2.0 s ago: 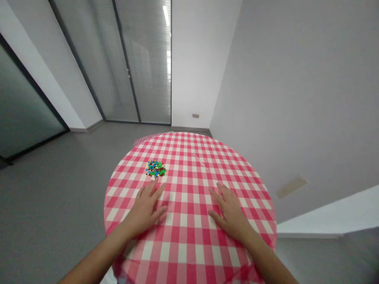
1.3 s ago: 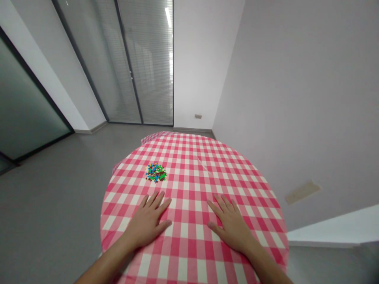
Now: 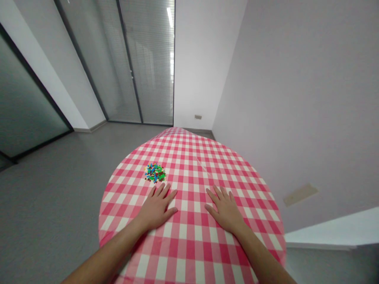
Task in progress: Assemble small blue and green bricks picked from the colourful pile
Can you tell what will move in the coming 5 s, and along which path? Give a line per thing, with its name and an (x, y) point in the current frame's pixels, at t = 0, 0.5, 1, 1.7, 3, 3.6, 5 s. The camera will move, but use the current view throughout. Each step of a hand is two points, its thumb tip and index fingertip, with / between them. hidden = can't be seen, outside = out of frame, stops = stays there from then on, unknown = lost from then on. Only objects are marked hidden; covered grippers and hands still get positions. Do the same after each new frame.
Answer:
pile of small colourful bricks: (155, 173) (155, 173) (155, 173) (155, 173) (158, 174) (171, 186) (184, 195)
right hand: (205, 205)/(207, 190) (205, 205)/(207, 190) (205, 204)/(207, 190) (205, 204)/(207, 190) (218, 189)/(215, 185) (211, 173)/(209, 170) (212, 173)/(210, 172)

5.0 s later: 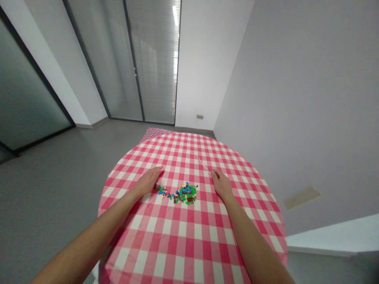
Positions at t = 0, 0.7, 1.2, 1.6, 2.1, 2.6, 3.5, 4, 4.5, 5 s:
pile of small colourful bricks: (184, 193) (188, 195) (191, 197) (191, 198) (190, 198) (191, 202) stops
left hand: (159, 170)/(163, 168) (186, 178)/(191, 175) (187, 169)/(196, 168) (180, 170)/(182, 174) (172, 205)/(174, 197) (182, 202)/(180, 201) (186, 185)/(187, 187) (186, 185)/(189, 182) (189, 186)/(192, 188) (190, 187)/(193, 186)
right hand: (213, 172)/(211, 171) (212, 172)/(210, 171) (211, 172)/(209, 172) (200, 179)/(199, 178) (198, 184)/(195, 184) (194, 193)/(199, 199) (197, 183)/(197, 185) (197, 182)/(196, 181) (194, 185)/(199, 188) (194, 184)/(198, 186)

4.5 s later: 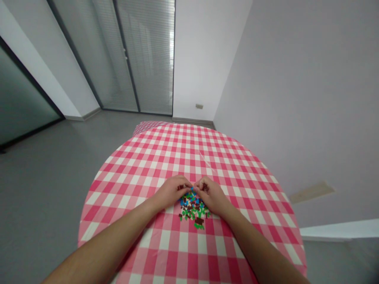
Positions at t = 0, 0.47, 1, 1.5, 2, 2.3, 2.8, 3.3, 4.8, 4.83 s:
small blue brick: (193, 187) (192, 187) (186, 181) (180, 177) (178, 167) (177, 159) (177, 159) hidden (175, 159) (175, 159)
left hand: (189, 189)/(193, 191) (191, 189)/(194, 188) (185, 182)/(186, 181) (180, 177)/(180, 177) (178, 169)/(179, 168) (176, 160)/(176, 160) (174, 160)/(176, 159) (177, 159)/(177, 160) (170, 156)/(171, 164) (170, 158)/(172, 165)
right hand: (195, 188)/(201, 190) (195, 185)/(201, 188) (201, 180)/(204, 183) (202, 182)/(201, 182) (202, 182)/(200, 182) (202, 182)/(200, 183) (202, 183)/(200, 184) (202, 184)/(200, 183) (204, 200)/(203, 201) (204, 200)/(203, 202)

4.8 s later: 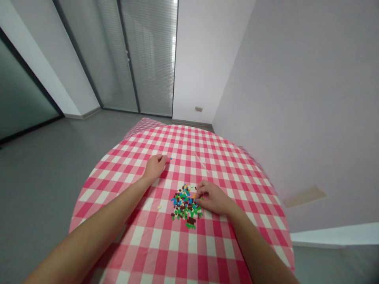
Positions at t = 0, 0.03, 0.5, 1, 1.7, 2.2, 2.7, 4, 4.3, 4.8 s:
small blue brick: (195, 200) (195, 200) (194, 184) (188, 184) (181, 176) (164, 163) (164, 164) (169, 159) stops
left hand: (166, 156)/(167, 163) (166, 157)/(167, 165) (182, 178)/(183, 179) (189, 187)/(190, 186) (181, 178)/(182, 177) (163, 164)/(165, 162) (163, 165)/(165, 166) (168, 166)/(169, 158) stops
right hand: (197, 200)/(196, 201) (198, 200)/(196, 202) (195, 186)/(195, 187) (190, 184)/(196, 188) (195, 180)/(200, 185) (198, 182)/(202, 185) stops

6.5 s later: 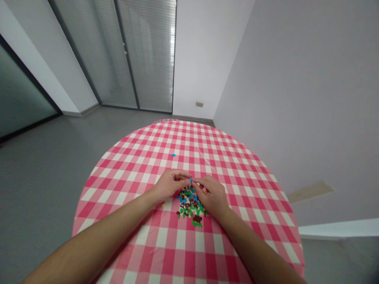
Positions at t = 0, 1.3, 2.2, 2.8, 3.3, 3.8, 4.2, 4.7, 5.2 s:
small blue brick: (191, 181) (191, 184) (173, 167) (171, 166) (171, 164) (169, 163) (170, 162) (171, 161) (172, 159)
left hand: (193, 183)/(191, 178) (192, 184)/(189, 182) (172, 166)/(174, 170) (169, 163)/(172, 160) (171, 165)/(173, 161) (166, 163)/(168, 163) (166, 164)/(169, 164) (169, 166)/(171, 167) (171, 168)/(172, 170)

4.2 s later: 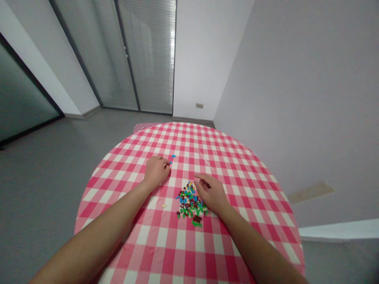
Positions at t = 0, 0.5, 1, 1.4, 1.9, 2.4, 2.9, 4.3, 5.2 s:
left hand: (167, 165)/(169, 165) (169, 166)/(171, 168) (171, 169)/(173, 171) (170, 168)/(173, 165) (171, 168)/(174, 164) (170, 168)/(174, 163) (171, 168)/(174, 162) (178, 176)/(183, 177) (193, 185)/(193, 185)
right hand: (196, 181)/(193, 177) (197, 181)/(193, 177) (197, 181)/(194, 176) (197, 181)/(194, 177) (197, 181)/(194, 177) (197, 181)/(194, 177) (196, 181)/(194, 177) (198, 196)/(192, 196) (193, 183)/(202, 178)

